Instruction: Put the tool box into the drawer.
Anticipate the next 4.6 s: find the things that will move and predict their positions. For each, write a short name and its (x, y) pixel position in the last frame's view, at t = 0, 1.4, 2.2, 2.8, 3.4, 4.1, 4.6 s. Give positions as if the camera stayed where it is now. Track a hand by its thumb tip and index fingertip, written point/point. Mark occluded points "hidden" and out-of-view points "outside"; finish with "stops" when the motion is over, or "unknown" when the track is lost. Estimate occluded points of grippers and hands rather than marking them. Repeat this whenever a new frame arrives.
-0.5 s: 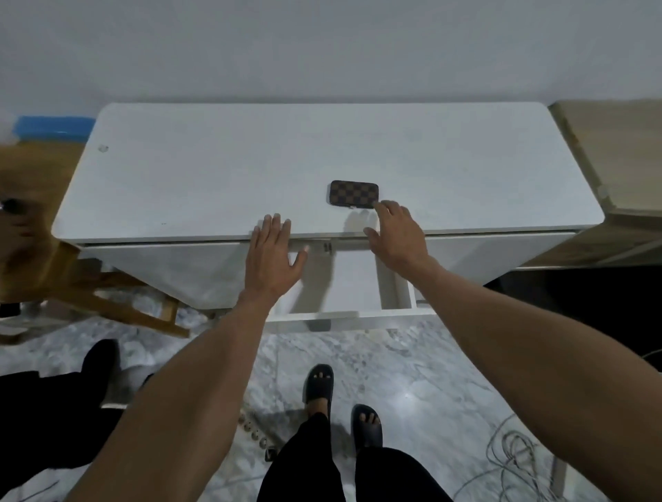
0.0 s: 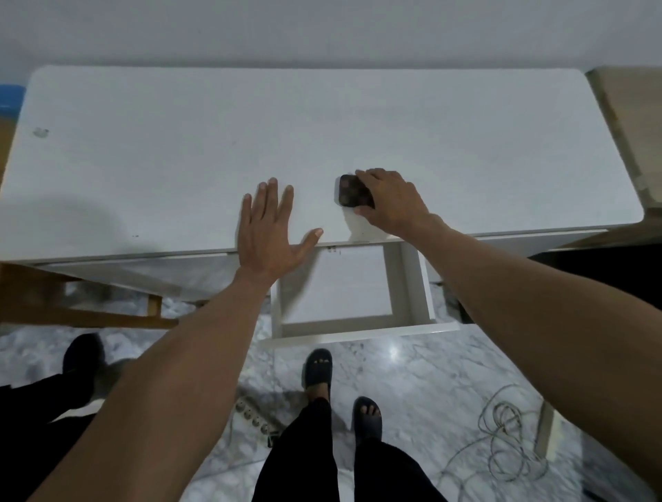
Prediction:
small brown checkered case: (364, 191) (351, 278) (352, 285) (368, 301) (368, 301) hidden hidden
white drawer: (352, 298) (352, 298) (352, 298) (354, 294) (350, 278) (345, 251) (345, 252)
left hand: (314, 226)/(282, 188) (311, 224)/(274, 187) (313, 225)/(276, 187) (334, 354)/(299, 313) (333, 354)/(300, 311) (322, 285)/(293, 250) (322, 285)/(295, 250)
right hand: (358, 209)/(361, 172) (351, 295)/(350, 267) (356, 288)/(361, 261) (409, 353)/(420, 315) (402, 352)/(420, 308) (386, 280)/(409, 243) (382, 278)/(407, 245)

